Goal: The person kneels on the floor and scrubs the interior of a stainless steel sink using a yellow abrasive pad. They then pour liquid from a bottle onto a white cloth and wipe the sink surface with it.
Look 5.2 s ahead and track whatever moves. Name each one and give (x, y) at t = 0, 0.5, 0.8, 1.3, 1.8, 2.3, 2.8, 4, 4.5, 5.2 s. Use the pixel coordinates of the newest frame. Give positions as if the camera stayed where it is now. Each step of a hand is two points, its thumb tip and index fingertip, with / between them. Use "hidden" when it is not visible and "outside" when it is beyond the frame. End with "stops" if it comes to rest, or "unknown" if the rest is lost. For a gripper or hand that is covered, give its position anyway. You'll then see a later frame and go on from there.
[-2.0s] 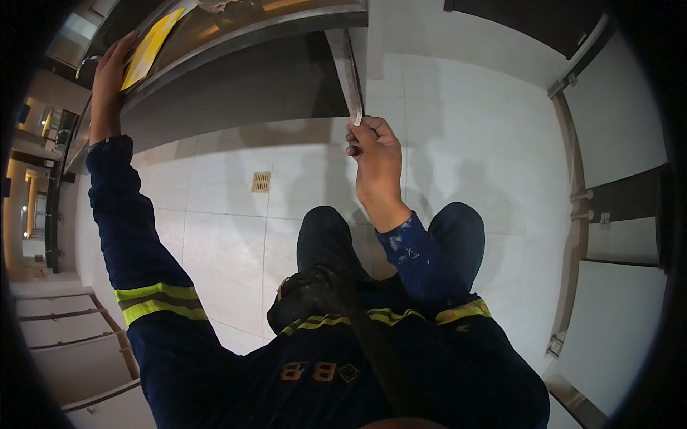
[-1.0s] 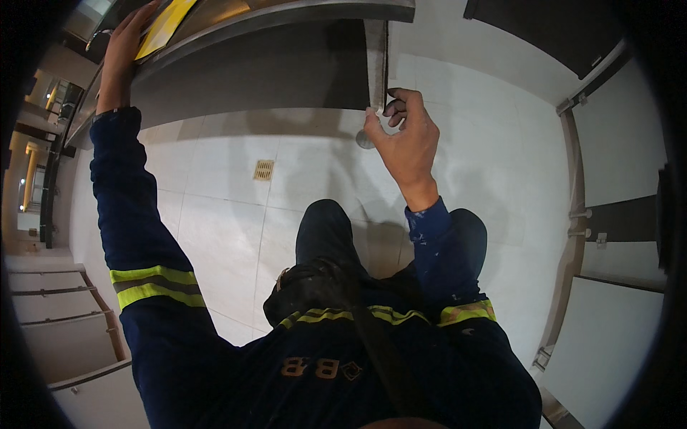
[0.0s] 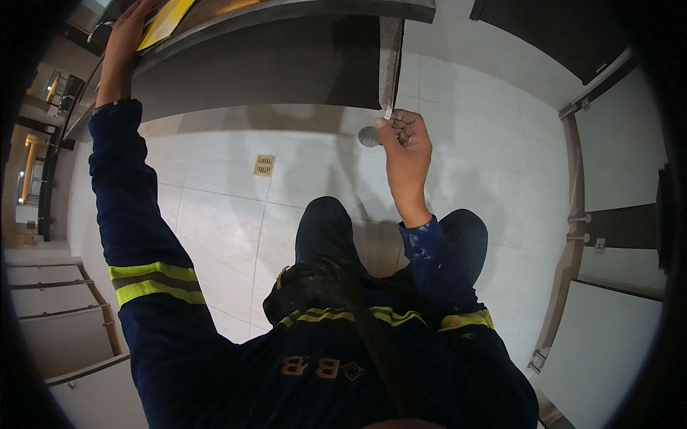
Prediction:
strip of white masking tape: (390, 64) (389, 67) (393, 65) (388, 66) (387, 65) (384, 64) (387, 66) (381, 77) (377, 93) (406, 165)
left hand: outside outside outside (148, 5)/outside (146, 5)/outside (141, 9)/outside (144, 5)/outside (148, 2)/outside (147, 1)/outside (142, 6)/outside
right hand: (380, 121)/(390, 116) (384, 119)/(395, 116) (407, 110)/(406, 109) (387, 120)/(397, 115) (388, 122)/(396, 118) (382, 120)/(389, 113) (391, 141)/(401, 136) (377, 143)/(373, 148) (359, 190)/(363, 187) (406, 196)/(420, 195)

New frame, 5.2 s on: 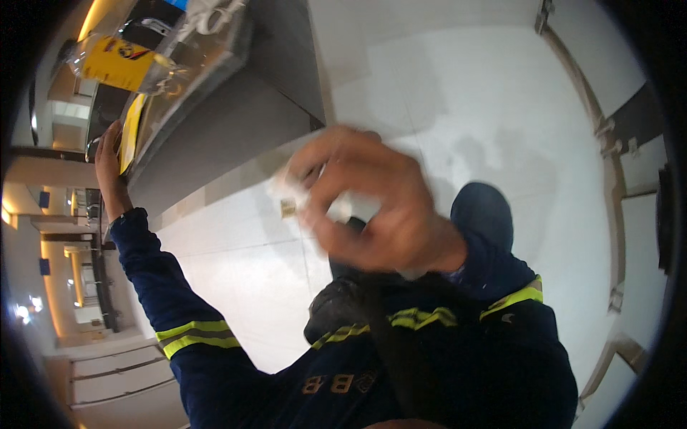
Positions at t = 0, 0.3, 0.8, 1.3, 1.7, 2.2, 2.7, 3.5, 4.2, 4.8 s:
strip of white masking tape: (292, 188) outside (204, 14) (189, 10) (187, 3) (172, 13) (166, 18) outside outside (208, 21)
yellow abrasive pad: (132, 131) (132, 131) (132, 131) (132, 131) (132, 131) (132, 131) (135, 128) (137, 126) (98, 171) (111, 139)
left hand: (109, 131)/(115, 120) (122, 114)/(128, 106) (111, 131)/(117, 124) (97, 133)/(107, 122) (95, 131)/(107, 120) (113, 119)/(122, 111) (141, 110)/(137, 101) (144, 110)/(138, 99) (89, 160)/(83, 142) (99, 133)/(89, 124)
right hand: (305, 213)/(314, 208) outside (215, 9)/outside outside outside outside outside outside outside outside

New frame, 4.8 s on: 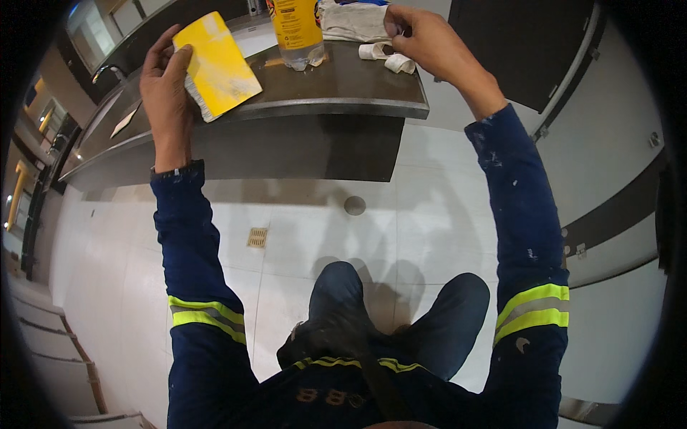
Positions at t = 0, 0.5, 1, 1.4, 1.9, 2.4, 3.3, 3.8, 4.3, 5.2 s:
yellow abrasive pad: (217, 65) (213, 67) (372, 256) (396, 168) (399, 145) (388, 165) (401, 163) (394, 184) (400, 148) (392, 172)
left hand: (186, 49)/(178, 32) (185, 46)/(178, 31) (358, 255)/(353, 205) (199, 29)/(192, 16) (225, 45)/(214, 33) (230, 49)/(219, 34) (216, 59)/(211, 48) (224, 57)/(220, 46) stops
right hand: (400, 36)/(390, 27) (486, 12)/(479, 5) (356, 280)/(345, 225) (382, 178)/(417, 146) (378, 153)/(419, 125) (374, 172)/(413, 143) (391, 174)/(408, 151) (375, 200)/(405, 169) (363, 156)/(416, 122) (349, 182)/(410, 162)

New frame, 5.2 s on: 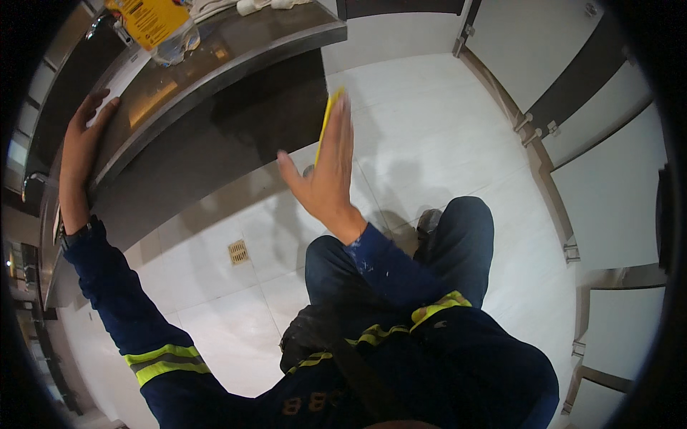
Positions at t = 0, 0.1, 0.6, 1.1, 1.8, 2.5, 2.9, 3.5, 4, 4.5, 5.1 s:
yellow abrasive pad: (327, 123) (334, 129) (324, 109) (307, 76) (311, 84) (321, 137) (348, 133) (312, 98) (314, 108) (329, 136) (355, 173)
left hand: (110, 102)/(106, 93) (113, 100)/(109, 92) (111, 102)/(107, 94) (109, 101)/(106, 95) (107, 103)/(102, 97) (106, 103)/(100, 101) (106, 103)/(101, 105) (103, 108)/(96, 106) (102, 111)/(96, 108) (105, 100)/(101, 100) (109, 101)/(104, 101)
right hand: (288, 157)/(342, 104) (291, 166)/(344, 115) (283, 154)/(333, 98) (265, 124)/(302, 59) (278, 126)/(304, 65) (317, 148)/(326, 112) (350, 128)/(354, 109) (290, 89)/(314, 75) (290, 98)/(312, 82) (309, 131)/(330, 115) (361, 151)/(358, 156)

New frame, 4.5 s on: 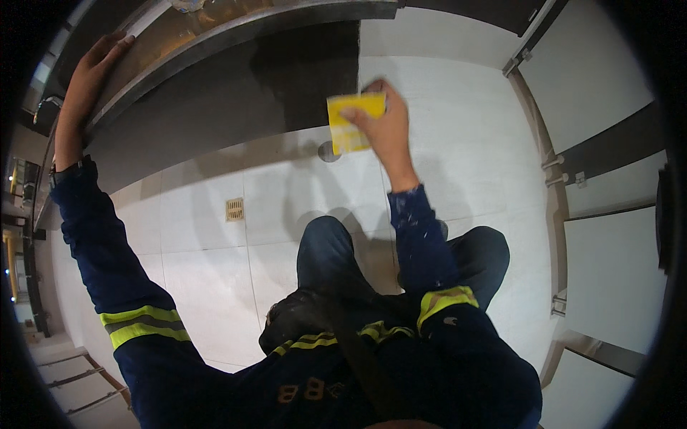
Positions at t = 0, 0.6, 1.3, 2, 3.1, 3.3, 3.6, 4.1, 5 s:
yellow abrasive pad: (354, 121) (366, 165) (331, 157) (372, 103) (362, 67) (390, 106) (357, 125) (379, 87) (331, 135)
right hand: (334, 111)/(362, 99) (384, 144)/(379, 148) (354, 144)/(373, 106) (312, 122)/(367, 78) (360, 80)/(375, 49) (391, 123)/(400, 90) (336, 147)/(379, 104) (339, 113)/(370, 70) (339, 142)/(362, 103)

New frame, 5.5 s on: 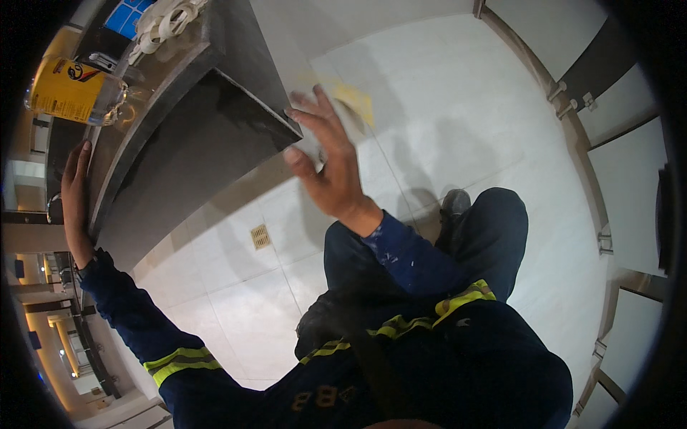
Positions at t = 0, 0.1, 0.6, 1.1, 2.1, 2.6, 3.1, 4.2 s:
yellow abrasive pad: (354, 105) (354, 105) (354, 105) (354, 105) (371, 142) (115, 258) (183, 168) (146, 290)
right hand: (289, 155)/(296, 116) (298, 144)/(311, 124) (262, 180)/(293, 107) (376, 117)/(389, 110) (381, 154)/(378, 149) (353, 125)/(361, 94) (269, 132)/(270, 70) (314, 143)/(315, 97)

